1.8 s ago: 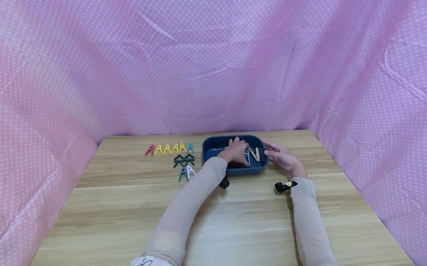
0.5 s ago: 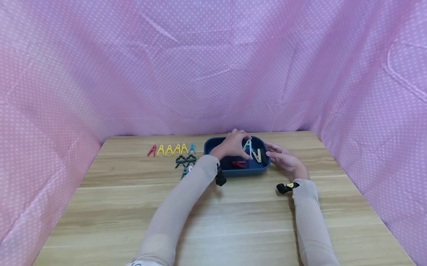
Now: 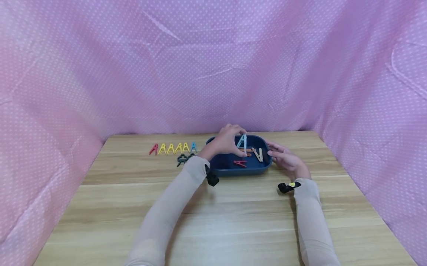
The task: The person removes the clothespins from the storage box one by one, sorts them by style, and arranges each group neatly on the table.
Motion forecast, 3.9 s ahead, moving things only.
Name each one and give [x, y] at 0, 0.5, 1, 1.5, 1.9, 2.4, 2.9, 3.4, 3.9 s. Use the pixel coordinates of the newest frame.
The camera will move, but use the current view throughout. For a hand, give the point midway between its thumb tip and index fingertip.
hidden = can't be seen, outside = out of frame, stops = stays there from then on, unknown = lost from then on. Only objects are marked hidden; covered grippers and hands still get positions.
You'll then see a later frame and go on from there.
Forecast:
light blue clothespin: [242, 143] [217, 143] [193, 152] [180, 160] [176, 168] [177, 172] stops
left hand: [246, 145] [220, 145] [195, 153] [180, 162] [176, 172] [177, 175] [179, 177] [179, 177] [182, 172]

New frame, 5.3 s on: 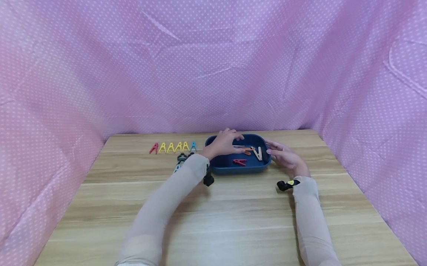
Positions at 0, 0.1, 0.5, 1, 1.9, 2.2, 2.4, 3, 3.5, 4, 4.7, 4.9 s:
orange clothespin: [247, 152] [247, 152] hidden hidden [239, 150] [236, 151] [234, 151] [216, 146] [195, 148] [181, 155] [171, 159] [168, 164]
left hand: [243, 146] [245, 147] [252, 149] [253, 154] [236, 153] [232, 154] [228, 155] [211, 154] [188, 158] [173, 163] [162, 169] [159, 173]

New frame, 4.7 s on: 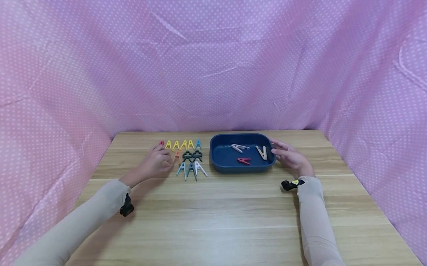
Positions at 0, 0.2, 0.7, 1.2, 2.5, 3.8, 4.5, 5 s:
orange clothespin: [177, 157] [173, 161] [173, 167] [174, 168] [174, 168] hidden [174, 169] [174, 169]
left hand: [168, 167] [165, 170] [163, 179] [166, 180] [166, 180] [227, 145] [244, 148] [244, 151]

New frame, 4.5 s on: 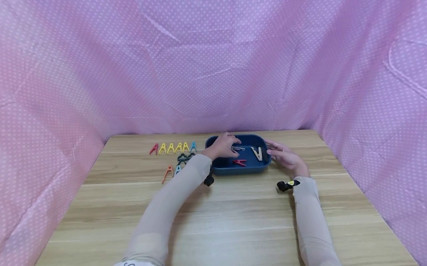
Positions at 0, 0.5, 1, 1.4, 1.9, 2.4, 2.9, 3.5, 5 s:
pale pink clothespin: [238, 149] [238, 150] [238, 152] [238, 152] [237, 150] [229, 147] [221, 149] [210, 145] [158, 158]
left hand: [239, 150] [239, 152] [238, 155] [237, 154] [235, 154] [226, 154] [219, 151] [206, 146] [154, 160]

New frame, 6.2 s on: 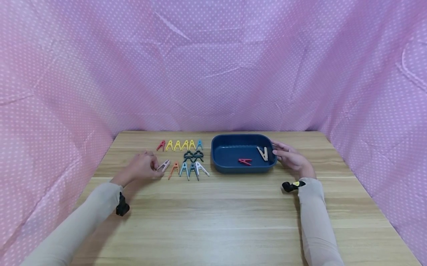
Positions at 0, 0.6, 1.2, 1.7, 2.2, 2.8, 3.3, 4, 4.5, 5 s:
left hand: [156, 175] [157, 177] [153, 178] [152, 180] [154, 177] [171, 159] [204, 145] [252, 149] [263, 151] [260, 155]

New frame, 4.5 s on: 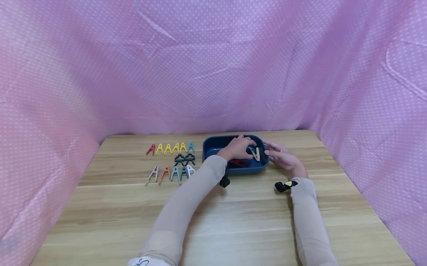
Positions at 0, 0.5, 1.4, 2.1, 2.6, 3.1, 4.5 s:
cream clothespin: [256, 154] [255, 155] [251, 155] [247, 153] [240, 147] [222, 142] [152, 156]
left hand: [255, 152] [252, 156] [242, 158] [238, 155] [230, 150] [211, 147] [139, 163]

